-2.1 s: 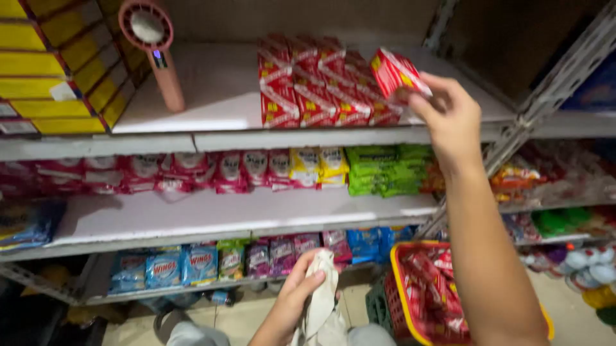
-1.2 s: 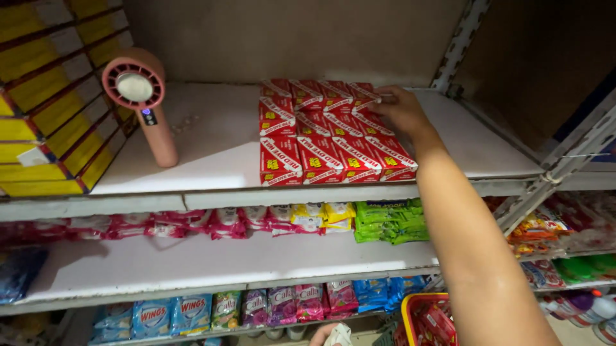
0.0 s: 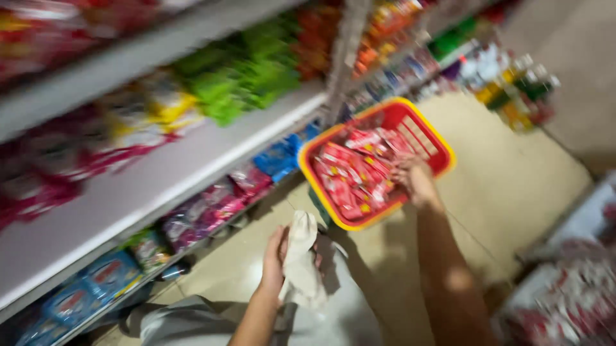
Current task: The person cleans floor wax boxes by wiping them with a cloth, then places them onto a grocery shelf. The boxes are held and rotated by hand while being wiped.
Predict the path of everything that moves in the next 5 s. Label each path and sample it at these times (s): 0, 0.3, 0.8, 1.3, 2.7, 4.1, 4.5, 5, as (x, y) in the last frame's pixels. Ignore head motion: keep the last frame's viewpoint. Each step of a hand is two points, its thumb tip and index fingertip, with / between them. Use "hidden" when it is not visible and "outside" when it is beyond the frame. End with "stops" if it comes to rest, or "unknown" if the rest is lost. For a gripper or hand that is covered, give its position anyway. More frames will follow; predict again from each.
red floor wax box: hidden (326, 163) (311, 155) (323, 250) (324, 324) outside outside (322, 323)
white and dark green cloth: (302, 259) (313, 250) (293, 265) (287, 270) outside outside outside outside
left hand: (281, 228)/(304, 222) (293, 235)/(301, 215) (285, 248)/(287, 235) (303, 301)/(271, 255) outside/(321, 335) outside outside outside
right hand: (403, 158)/(398, 152) (336, 161)/(340, 148) (306, 168)/(315, 141) (341, 236)/(314, 215) (331, 309)/(307, 297) (352, 331)/(326, 319) (342, 335)/(318, 323) (348, 337)/(320, 323)

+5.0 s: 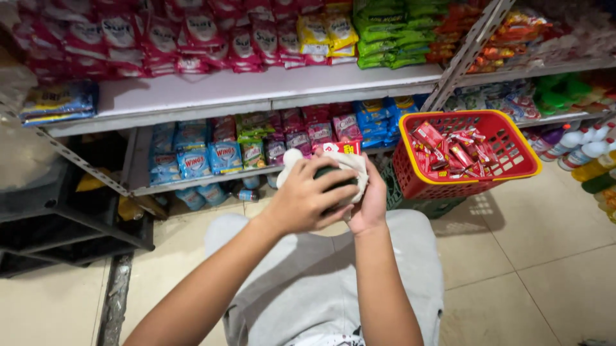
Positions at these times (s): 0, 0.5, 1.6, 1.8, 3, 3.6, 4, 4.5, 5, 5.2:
red floor wax box: (345, 154) (351, 177) (352, 186) (339, 161) (338, 160) (343, 178) (338, 161) (333, 163) (330, 160) (334, 164)
white and dark green cloth: (333, 178) (325, 181) (331, 168) (333, 184) (326, 179) (320, 165) (333, 188) (330, 194) (328, 187) (324, 186)
left hand: (344, 205)/(352, 186) (334, 190)/(333, 167) (347, 181)/(351, 159) (349, 203)/(355, 183) (341, 193)/(347, 175) (337, 178)/(337, 157) (348, 204)/(352, 182) (347, 209)/(348, 189) (346, 200)/(346, 180) (340, 201)/(344, 182)
right hand: (365, 156)/(343, 146) (363, 156)/(341, 146) (364, 158)/(341, 145) (364, 158)/(341, 142) (365, 159)/(335, 143) (362, 158)/(334, 138) (368, 157)/(339, 137) (362, 156)/(332, 137) (359, 159)/(334, 140) (360, 161)/(333, 143)

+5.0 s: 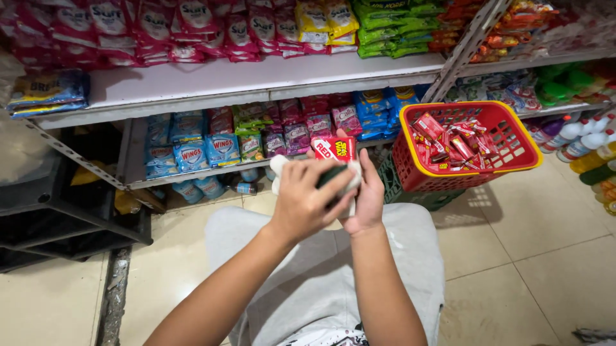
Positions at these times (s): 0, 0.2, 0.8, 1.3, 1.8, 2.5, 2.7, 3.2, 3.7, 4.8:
red floor wax box: (335, 153) (338, 157) (343, 155) (347, 158) (349, 156) (361, 161) (348, 166) (352, 171) (347, 165) (355, 168)
white and dark green cloth: (333, 180) (329, 179) (335, 180) (339, 188) (345, 188) (343, 195) (332, 189) (347, 204) (349, 200) (341, 195)
left hand: (351, 194)/(352, 173) (344, 194)/(349, 175) (348, 197)/(354, 176) (350, 204)/(361, 185) (360, 207)/(367, 187) (351, 203)/(345, 182) (344, 203)/(351, 184) (368, 223)/(370, 203) (366, 219)/(364, 201) (359, 194)/(355, 176)
right hand: (365, 152)/(338, 132) (365, 154)/(337, 135) (370, 154)/(347, 139) (373, 152)/(340, 145) (376, 153)/(348, 149) (386, 152)/(360, 146) (373, 156)/(351, 150) (369, 157)/(346, 143) (367, 160)/(345, 161) (375, 152)/(357, 132)

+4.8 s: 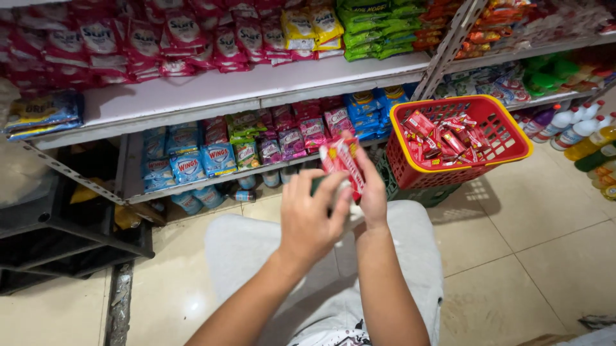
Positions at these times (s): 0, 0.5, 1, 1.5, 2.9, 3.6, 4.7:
red floor wax box: (344, 166) (343, 166) (338, 167) (339, 165) (343, 153) (343, 166) (338, 184)
white and dark green cloth: (329, 194) (337, 202) (324, 180) (324, 175) (330, 189) (325, 183) (315, 178)
left hand: (347, 192)/(342, 174) (350, 196)/(336, 180) (331, 169)/(315, 157) (327, 157)/(312, 144) (340, 186)/(325, 160) (333, 182)/(327, 144) (330, 184)/(327, 149)
right hand: (362, 150)/(344, 131) (362, 150)/(343, 133) (354, 150)/(336, 133) (352, 152)/(342, 137) (357, 164)/(332, 153) (338, 173)/(329, 156) (349, 155)/(324, 152)

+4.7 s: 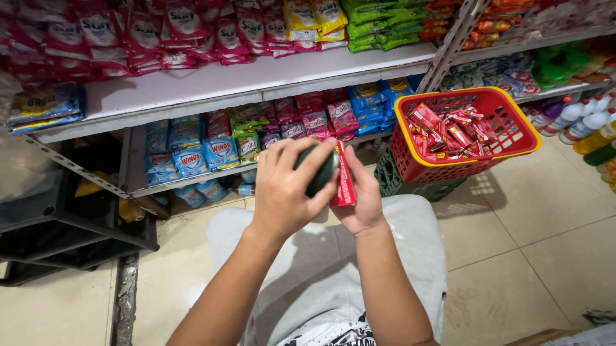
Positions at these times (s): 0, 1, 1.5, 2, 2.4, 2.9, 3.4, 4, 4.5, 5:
red floor wax box: (343, 178) (346, 179) (349, 179) (349, 157) (356, 160) (355, 166) (351, 167) (355, 178) (347, 163) (348, 142)
white and dark green cloth: (319, 171) (326, 176) (333, 171) (340, 184) (335, 180) (334, 165) (322, 154) (336, 154) (322, 157) (333, 173)
left hand: (335, 177)/(331, 142) (335, 195)/(343, 161) (345, 186)/(348, 150) (350, 198)/(359, 165) (348, 193)/(350, 160) (352, 173)/(343, 144) (339, 159)/(328, 132) (356, 157)/(347, 126) (339, 156)/(326, 128) (349, 179)/(350, 149)
right hand: (353, 148)/(328, 145) (352, 150)/(324, 143) (357, 150)/(328, 138) (370, 144)/(339, 129) (381, 141)/(351, 126) (374, 141)/(345, 128) (371, 144)/(342, 132) (368, 146)/(346, 135) (369, 148)/(343, 129) (358, 175)/(364, 126)

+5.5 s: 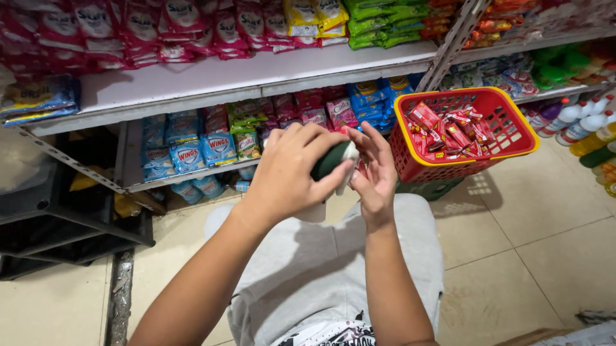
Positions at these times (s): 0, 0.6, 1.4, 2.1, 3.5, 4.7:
red floor wax box: (347, 134) (347, 130) (343, 165) (341, 163) (340, 152) (336, 154)
white and dark green cloth: (333, 164) (332, 163) (317, 147) (315, 142) (338, 188) (338, 188)
left hand: (348, 167)/(342, 138) (349, 165)/(342, 138) (332, 142)/(318, 124) (330, 136)/(316, 119) (348, 206)/(353, 175) (350, 204)/(354, 177)
right hand: (352, 174)/(367, 123) (350, 174)/(366, 124) (337, 179)/(354, 131) (333, 180)/(355, 131) (358, 150)/(345, 126) (354, 152)/(338, 136)

